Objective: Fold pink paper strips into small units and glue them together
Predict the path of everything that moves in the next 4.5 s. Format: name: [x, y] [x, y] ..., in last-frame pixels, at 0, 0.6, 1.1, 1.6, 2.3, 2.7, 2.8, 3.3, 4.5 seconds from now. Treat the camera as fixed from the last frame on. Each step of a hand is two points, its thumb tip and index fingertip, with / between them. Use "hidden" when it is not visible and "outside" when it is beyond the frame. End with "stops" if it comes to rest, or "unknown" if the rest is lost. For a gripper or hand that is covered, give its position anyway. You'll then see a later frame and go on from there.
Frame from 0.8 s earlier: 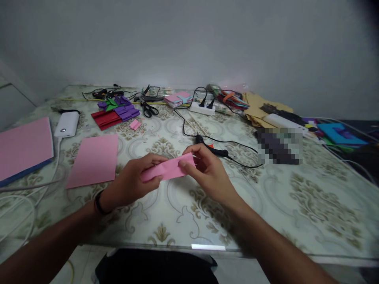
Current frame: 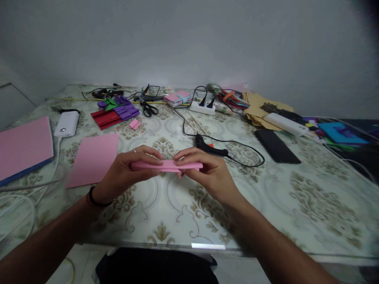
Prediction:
folded pink paper strip: [167, 166] [158, 162] [158, 164] [168, 176] [168, 176] [171, 175] [170, 175] [167, 177] [168, 166]
left hand: [158, 171]/[162, 165] [156, 165]/[151, 141] [163, 171]/[162, 168] [166, 180]/[163, 180] [166, 183]/[166, 183] [167, 183]/[168, 181] [167, 183]/[168, 181] [165, 180]/[166, 184] [157, 169]/[156, 166]
right hand: [180, 168]/[177, 166] [171, 171]/[169, 162] [166, 174]/[163, 162] [172, 177]/[165, 172] [174, 176]/[171, 169] [170, 173]/[169, 169] [170, 173]/[169, 171] [168, 174]/[168, 170] [176, 168]/[172, 162]

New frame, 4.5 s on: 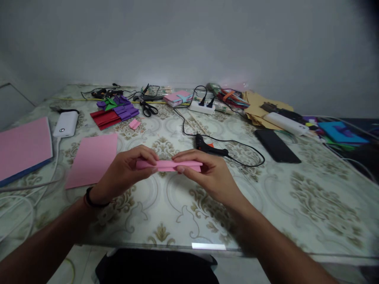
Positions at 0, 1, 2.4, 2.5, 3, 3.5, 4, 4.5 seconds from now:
folded pink paper strip: [168, 166] [175, 174] [178, 195] [178, 193] [170, 192] [168, 189] [170, 193] [165, 183]
left hand: [157, 169]/[156, 167] [173, 186]/[170, 178] [163, 181]/[164, 181] [163, 179]/[162, 179] [168, 185]/[171, 182] [168, 186]/[173, 184] [167, 189]/[170, 187] [165, 182]/[167, 178]
right hand: [176, 168]/[172, 162] [170, 180]/[168, 170] [167, 187]/[165, 188] [167, 184]/[165, 185] [168, 189]/[173, 186] [169, 187]/[172, 188] [170, 186]/[172, 188] [169, 180]/[170, 183]

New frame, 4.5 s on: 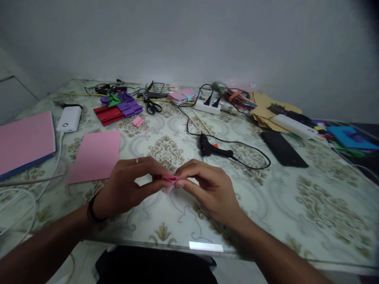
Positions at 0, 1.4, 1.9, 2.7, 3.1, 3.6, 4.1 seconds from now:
folded pink paper strip: [169, 183] [171, 175] [171, 175] [169, 178] [169, 179] [170, 177] [168, 172]
left hand: [169, 182]/[172, 177] [169, 177]/[172, 174] [171, 179]/[171, 175] [165, 175]/[170, 172] [167, 174]/[172, 171] [168, 174]/[170, 174] [170, 175]/[170, 170]
right hand: [174, 180]/[174, 183] [174, 177]/[177, 176] [173, 177]/[176, 175] [172, 177]/[176, 175] [172, 176]/[174, 174] [174, 178]/[173, 178] [180, 177]/[171, 175]

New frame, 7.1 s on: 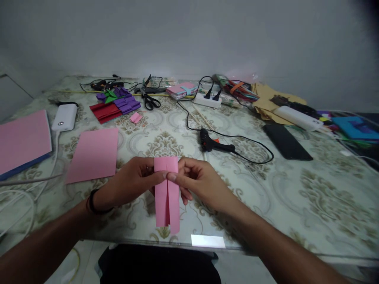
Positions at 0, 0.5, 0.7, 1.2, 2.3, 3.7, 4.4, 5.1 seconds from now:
folded pink paper strip: [167, 193] [168, 195] [167, 201] [168, 199] [167, 203] [166, 193] stops
left hand: [174, 175]/[179, 181] [172, 175]/[172, 170] [169, 172]/[168, 167] [168, 172]/[166, 168] [168, 171]/[169, 164] [172, 178]/[174, 183] [171, 178]/[171, 184] [172, 182]/[170, 189]
right hand: [164, 178]/[176, 180] [168, 175]/[180, 180] [166, 177]/[179, 181] [167, 175]/[179, 181] [170, 168]/[178, 178] [172, 165]/[178, 175] [169, 168]/[178, 178] [172, 164]/[182, 178]

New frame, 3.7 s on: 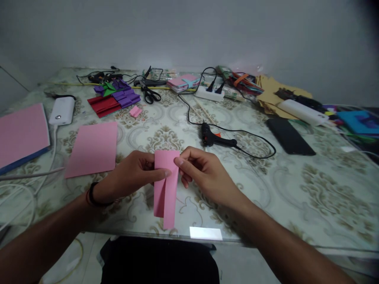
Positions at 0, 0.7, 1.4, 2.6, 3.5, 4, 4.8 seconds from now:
folded pink paper strip: [166, 187] [165, 186] [167, 185] [165, 177] [165, 168] [165, 163] [167, 156]
left hand: [172, 172]/[174, 177] [171, 172]/[172, 179] [172, 176]/[170, 184] [171, 173]/[162, 184] [170, 172]/[157, 184] [170, 173]/[162, 182] [169, 171]/[162, 181]
right hand: [172, 159]/[179, 169] [170, 163]/[179, 173] [173, 158]/[182, 172] [169, 164]/[181, 176] [168, 166]/[178, 175] stops

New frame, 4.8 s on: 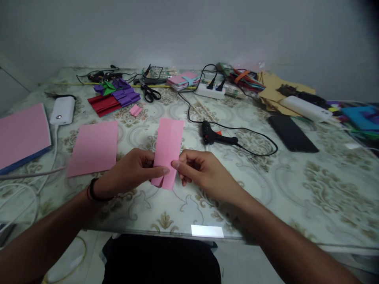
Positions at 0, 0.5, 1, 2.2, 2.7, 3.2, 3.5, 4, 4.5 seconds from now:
folded pink paper strip: [168, 154] [165, 149] [166, 146] [145, 139] [163, 164] [161, 178] [159, 183] [161, 187] [156, 170]
left hand: [170, 169]/[162, 179] [174, 171]/[169, 179] [173, 169]/[171, 176] [154, 143]/[152, 154] unknown
right hand: [167, 166]/[178, 174] [167, 167]/[179, 177] [165, 171]/[179, 180] [167, 176]/[176, 188] [165, 174]/[177, 179] [168, 172]/[181, 178] [180, 156]/[186, 164] [166, 173]/[177, 178] [160, 182]/[173, 185]

